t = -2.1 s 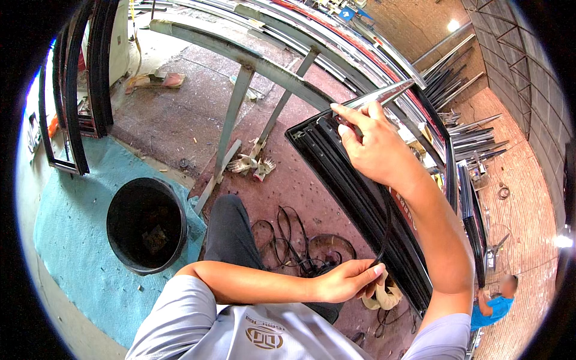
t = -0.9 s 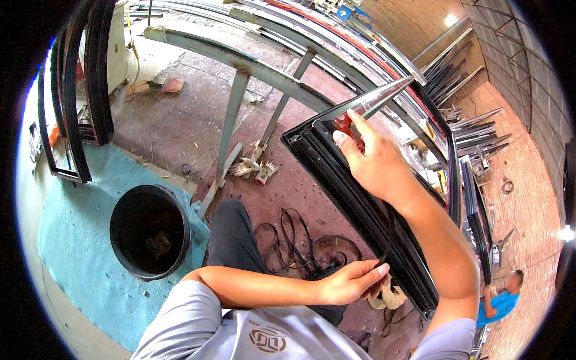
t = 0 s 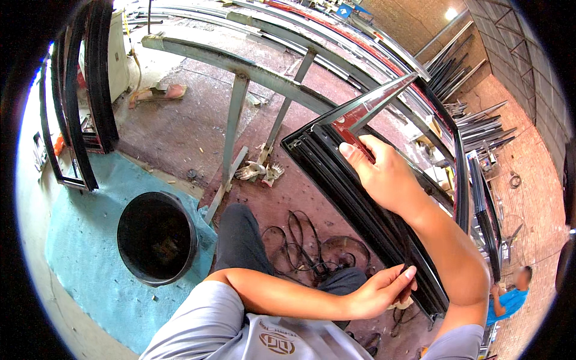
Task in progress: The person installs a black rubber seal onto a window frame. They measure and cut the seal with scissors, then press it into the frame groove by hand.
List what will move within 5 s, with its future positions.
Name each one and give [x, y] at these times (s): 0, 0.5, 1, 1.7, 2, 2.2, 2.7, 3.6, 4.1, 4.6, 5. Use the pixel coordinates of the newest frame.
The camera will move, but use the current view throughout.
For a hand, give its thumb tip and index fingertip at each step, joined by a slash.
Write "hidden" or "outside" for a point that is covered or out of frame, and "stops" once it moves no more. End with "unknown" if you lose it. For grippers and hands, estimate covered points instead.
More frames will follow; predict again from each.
black rubber seal strip: [406, 238] [406, 239] [416, 243] [420, 244] [419, 246] [421, 248] [422, 249] [417, 260] [425, 277] [442, 276] [440, 278]
left hand: [410, 271]/[413, 289] [417, 265]/[422, 280] [426, 261]/[433, 275] [427, 257]/[434, 273] [429, 258]/[437, 273] [431, 256]/[438, 272] [433, 255]/[441, 271] [431, 269]/[438, 275] [410, 318]/[394, 327] [436, 297]/[431, 312] [436, 298]/[435, 314]
right hand: [346, 147]/[353, 148] [354, 157]/[361, 160] [354, 166]/[363, 167] [353, 161]/[361, 167] [363, 173]/[377, 178] [363, 174]/[375, 178] [372, 183]/[380, 188] [388, 206]/[395, 200] [392, 219]/[398, 212] [399, 225]/[406, 220] [402, 230]/[404, 224]

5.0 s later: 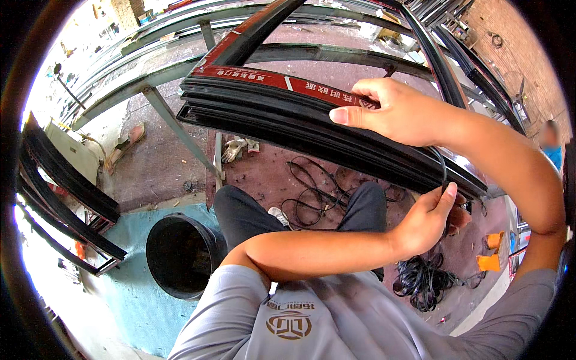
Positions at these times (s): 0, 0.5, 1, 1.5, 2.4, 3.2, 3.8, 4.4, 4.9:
black rubber seal strip: [438, 156] [417, 164] [352, 183] [298, 212] [249, 193] [222, 171] [412, 187] [426, 165] [421, 164]
black-handled scissors: hidden [374, 91] [374, 91] [374, 91] [375, 89] [438, 205] [479, 269] [489, 241] [495, 233]
left hand: [452, 183]/[462, 205] [456, 190]/[468, 215] [452, 213]/[460, 224] [411, 244]/[415, 235] [384, 243]/[393, 230] [405, 233]/[412, 224] [491, 230]/[495, 218] [503, 204]/[500, 210] [499, 205]/[496, 210]
right hand: [335, 117]/[354, 111] [372, 114]/[378, 91] [428, 272]/[438, 230] [405, 260]/[404, 249] [353, 106]/[359, 104] [429, 208]/[421, 215] [454, 286]/[432, 290] [456, 251]/[439, 255] [462, 245]/[444, 259]

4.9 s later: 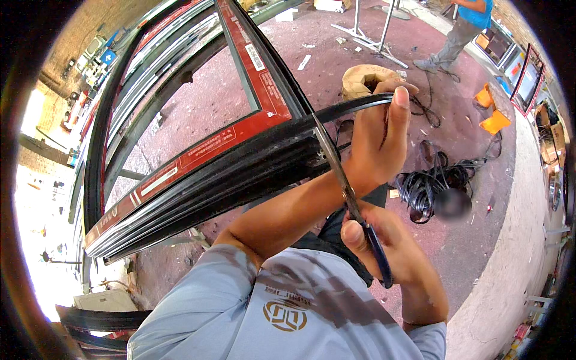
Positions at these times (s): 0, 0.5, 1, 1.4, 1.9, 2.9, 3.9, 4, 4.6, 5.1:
black rubber seal strip: [261, 140] [260, 143] [191, 231] [191, 231] [190, 236] [227, 229] [155, 278] [152, 283] [143, 261] [128, 261]
black-handled scissors: [351, 202] [346, 206] [388, 237] [344, 217] [306, 219] [352, 233] [361, 356] [358, 355] [300, 344] [283, 334]
left hand: [399, 93]/[410, 101] [403, 96]/[413, 103] [348, 179]/[359, 178] [250, 182]/[247, 173] [230, 252]/[235, 238] [281, 264]/[290, 243] [291, 295]/[292, 283] [288, 293]/[289, 281] [287, 261]/[291, 240] [264, 258]/[265, 244]
right hand: [334, 228]/[350, 237] [324, 228]/[345, 245] [383, 246]/[365, 255] [347, 218]/[343, 240] [317, 202]/[317, 223] [315, 240]/[317, 238] [335, 298]/[342, 274] [347, 306]/[347, 276] [345, 341]/[350, 304] [338, 342]/[358, 303]

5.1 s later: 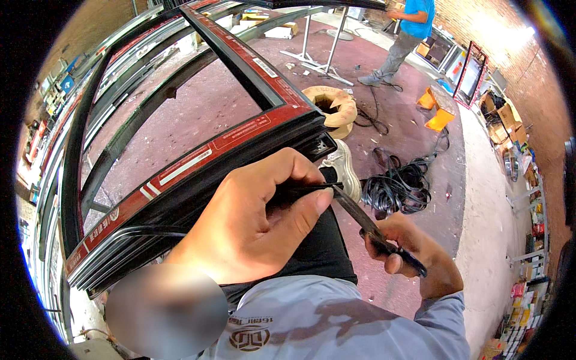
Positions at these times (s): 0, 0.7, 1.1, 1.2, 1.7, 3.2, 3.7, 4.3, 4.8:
black rubber seal strip: [176, 233] [152, 235] [146, 234] [146, 234] [148, 235] [239, 182] [236, 169] [244, 163] [228, 175]
black-handled scissors: [377, 235] [364, 246] [358, 244] [358, 243] [360, 246] [356, 159] [355, 163] [358, 167] [354, 170]
left hand: [322, 202]/[316, 195] [293, 234]/[284, 220] [287, 239]/[274, 228] [289, 239]/[276, 228] [295, 234]/[282, 228] [296, 133]/[293, 122] [306, 124]/[276, 93] [304, 125]/[292, 80] [297, 129]/[263, 108]
right hand: [392, 273]/[380, 257] [374, 290]/[373, 267] [371, 291]/[369, 265] [368, 291]/[367, 263] [359, 287]/[370, 265] [362, 160]/[349, 184] [361, 162]/[349, 186] [365, 166]/[352, 190] [361, 169]/[349, 193]

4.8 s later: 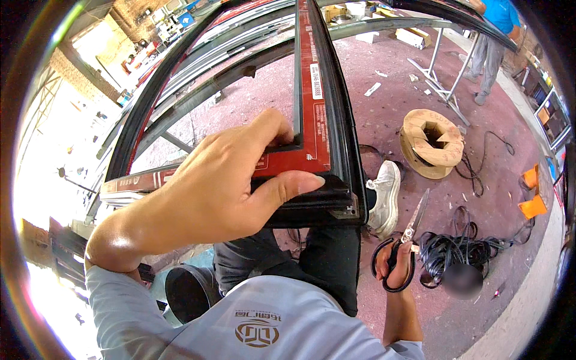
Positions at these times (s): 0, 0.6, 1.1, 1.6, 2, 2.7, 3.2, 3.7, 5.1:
black rubber seal strip: [256, 184] [238, 185] [215, 187] [236, 189] [226, 195] [233, 189] [236, 189] [261, 186] [267, 184]
black-handled scissors: [405, 238] [399, 237] [392, 236] [384, 235] [385, 232] [381, 244] [368, 252] [350, 258] [321, 261]
left hand: [310, 185]/[288, 139] [288, 190]/[272, 147] [267, 195]/[246, 155] [237, 199]/[214, 163] [225, 204]/[205, 167] [214, 204]/[205, 164] [215, 196]/[202, 166] [242, 185]/[226, 162] [244, 189]/[240, 161]
right hand: [411, 243]/[386, 258] [403, 242]/[379, 258] [393, 241]/[373, 258] [388, 237]/[366, 259] [388, 234]/[368, 256] [394, 234]/[369, 258] [380, 247]/[355, 268] [356, 251]/[335, 270] [320, 258]/[309, 283]

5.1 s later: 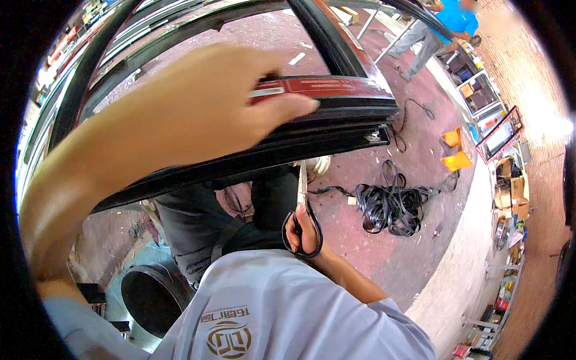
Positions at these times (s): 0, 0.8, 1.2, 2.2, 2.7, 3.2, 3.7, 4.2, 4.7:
black rubber seal strip: [320, 106] [217, 121] [239, 113] [193, 125] [245, 109] [224, 113] [179, 126] [148, 136] [174, 129]
black-handled scissors: [302, 209] [297, 211] [301, 211] [300, 209] [298, 207] [294, 208] [293, 207] [297, 204] [347, 193]
left hand: [302, 109]/[270, 90] [209, 123]/[183, 93] [189, 123]/[173, 100] [142, 147]/[128, 119] [182, 135]/[149, 113] [161, 142]/[133, 123] [127, 151]/[114, 141] [101, 171]/[98, 139] [60, 114]/[68, 116]
right hand: [303, 206]/[294, 235] [297, 204]/[291, 235] [301, 204]/[294, 234] [303, 203]/[291, 228] [301, 204]/[290, 228] [297, 201]/[285, 228] [296, 201]/[285, 227] [301, 201]/[292, 229] [343, 187]/[326, 204]

